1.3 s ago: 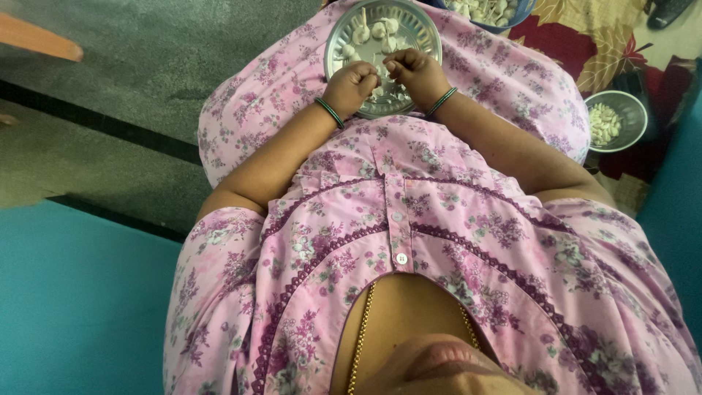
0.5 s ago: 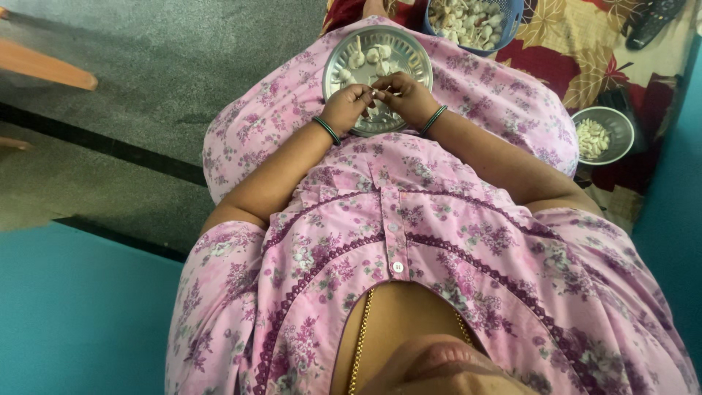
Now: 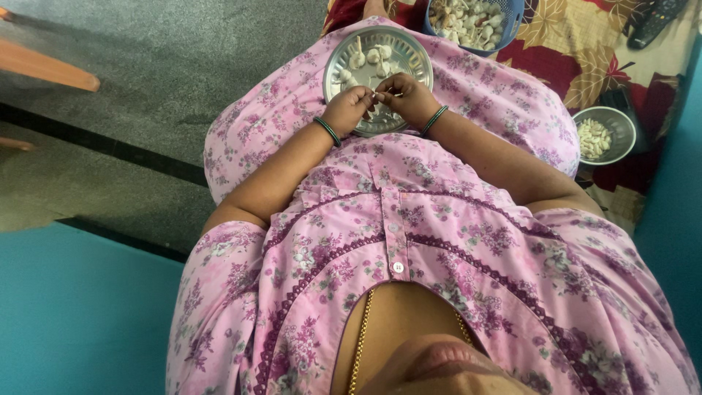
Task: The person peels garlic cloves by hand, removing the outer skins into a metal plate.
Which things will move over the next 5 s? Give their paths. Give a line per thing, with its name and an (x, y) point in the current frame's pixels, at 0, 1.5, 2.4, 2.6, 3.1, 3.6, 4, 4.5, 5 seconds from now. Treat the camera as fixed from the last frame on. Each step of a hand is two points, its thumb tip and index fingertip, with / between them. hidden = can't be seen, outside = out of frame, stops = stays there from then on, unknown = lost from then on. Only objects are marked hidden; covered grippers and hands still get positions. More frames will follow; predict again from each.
left hand: (373, 98)/(375, 101) (373, 98)/(375, 99) (373, 100)/(377, 100) (372, 99)/(376, 99) (372, 101)/(374, 99) (373, 101)/(374, 98) (358, 90)/(355, 90) (349, 108)/(353, 97) (355, 114)/(356, 101)
right hand: (378, 97)/(379, 94) (379, 100)/(379, 96) (376, 104)/(380, 96) (376, 102)/(379, 98) (378, 99)/(378, 97) (377, 99)/(376, 97) (408, 79)/(405, 73) (603, 82)/(601, 79) (612, 88)/(611, 82)

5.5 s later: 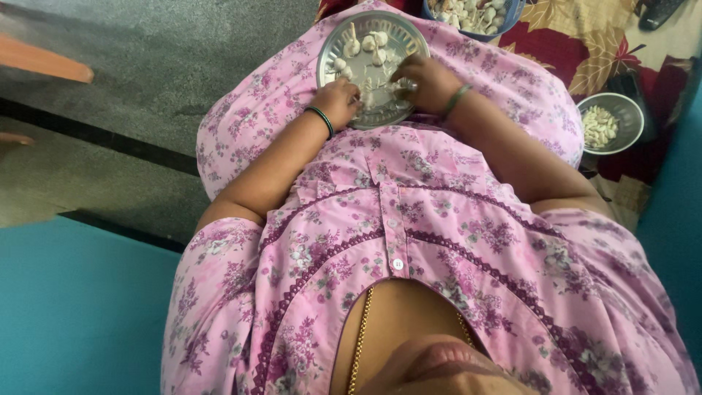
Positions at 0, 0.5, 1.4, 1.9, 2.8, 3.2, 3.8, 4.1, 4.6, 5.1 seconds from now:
left hand: (358, 105)/(357, 95) (350, 101)/(358, 97) (351, 106)/(358, 98) (350, 100)/(356, 102) (372, 102)/(374, 85) (376, 107)/(375, 95) (373, 101)/(365, 97) (369, 93)/(366, 88) (373, 92)/(373, 95) (372, 89)/(375, 87)
right hand: (399, 92)/(393, 79) (391, 102)/(381, 93) (379, 124)/(367, 100) (387, 115)/(383, 107) (376, 101)/(375, 91) (381, 96)/(380, 86) (380, 99)/(379, 89) (385, 83)/(382, 74) (378, 96)/(373, 87) (379, 91)/(381, 84)

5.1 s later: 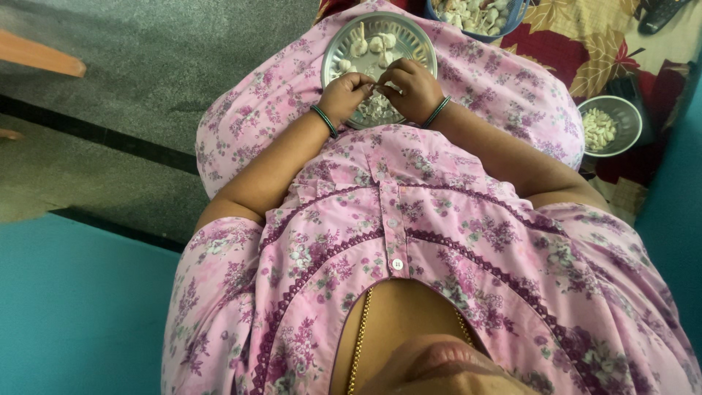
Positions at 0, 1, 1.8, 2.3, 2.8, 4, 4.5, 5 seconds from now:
small garlic clove: (375, 84) (372, 87) (376, 80) (368, 69) (364, 64) (367, 66) (369, 71) (366, 73)
left hand: (372, 87)/(375, 85) (371, 91)/(371, 90) (374, 84)/(375, 85) (366, 69)/(372, 70) (361, 67)/(363, 65) (369, 71)/(369, 68) (367, 78)/(366, 75) (367, 73)/(364, 70)
right hand: (381, 90)/(383, 83) (381, 93)/(379, 87) (383, 80)/(381, 76) (372, 70)/(371, 65) (367, 65)/(363, 58) (373, 69)/(375, 62) (375, 74)/(375, 68) (379, 75)/(379, 70)

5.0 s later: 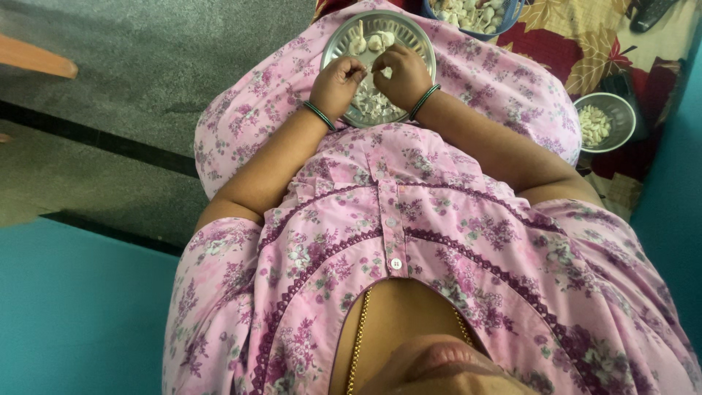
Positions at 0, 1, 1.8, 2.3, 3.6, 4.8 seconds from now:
small garlic clove: (364, 72) (366, 71) (366, 72) (366, 73) (367, 86) (368, 90)
left hand: (365, 73)/(361, 70) (372, 76)/(371, 75) (366, 76)/(368, 72) (366, 78)/(366, 77) (368, 93)/(375, 88) (365, 97)/(366, 95)
right hand: (377, 75)/(377, 70) (368, 75)/(368, 69) (371, 73)/(373, 69) (370, 78)/(373, 72) (370, 92)/(371, 82) (373, 87)/(375, 89)

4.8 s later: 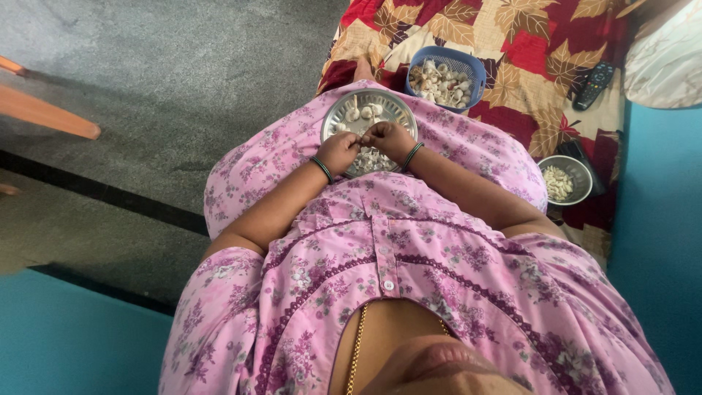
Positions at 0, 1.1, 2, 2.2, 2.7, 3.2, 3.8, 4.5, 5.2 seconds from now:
small garlic clove: (361, 140) (363, 136) (363, 130) (363, 133) (362, 134) (363, 134) (361, 131) (368, 126) (364, 134)
left hand: (358, 147)/(359, 145) (361, 142)/(363, 143) (363, 137)/(363, 138) (363, 138)/(365, 136) (360, 139)/(362, 139) (361, 138)/(363, 139) (359, 135)/(361, 136) (364, 133)/(368, 121) (363, 136)/(359, 132)
right hand: (365, 139)/(366, 140) (368, 133)/(367, 133) (367, 132)/(365, 131) (365, 134)/(364, 133) (366, 135)/(365, 133) (367, 137)/(366, 135) (365, 134)/(362, 133) (374, 124)/(368, 131) (369, 136)/(366, 140)

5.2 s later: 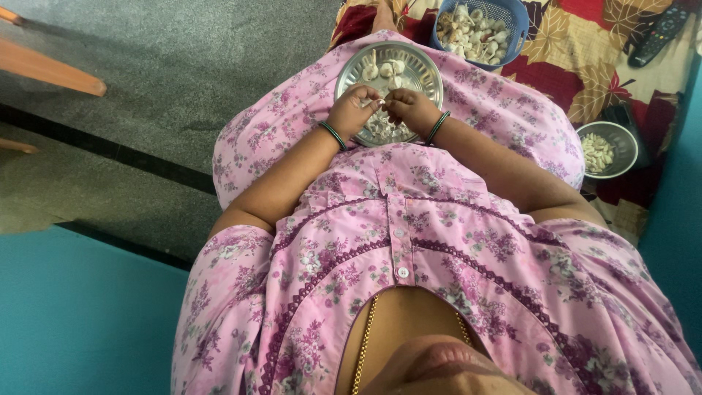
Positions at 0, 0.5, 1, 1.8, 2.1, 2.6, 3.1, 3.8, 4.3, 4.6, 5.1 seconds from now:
left hand: (381, 103)/(377, 99) (383, 105)/(377, 103) (382, 108)/(379, 106) (384, 106)/(386, 105) (379, 101)/(383, 105) (373, 95)/(378, 99) (370, 95)/(375, 93) (381, 103)/(385, 105) (381, 102)/(383, 109) stops
right hand: (388, 103)/(384, 108) (390, 107)/(387, 109) (390, 109)/(389, 106) (390, 107)/(391, 104) (389, 109)/(388, 105) (392, 108)/(391, 104) (392, 100)/(396, 100) (385, 102)/(388, 96) (384, 103)/(387, 101) stops

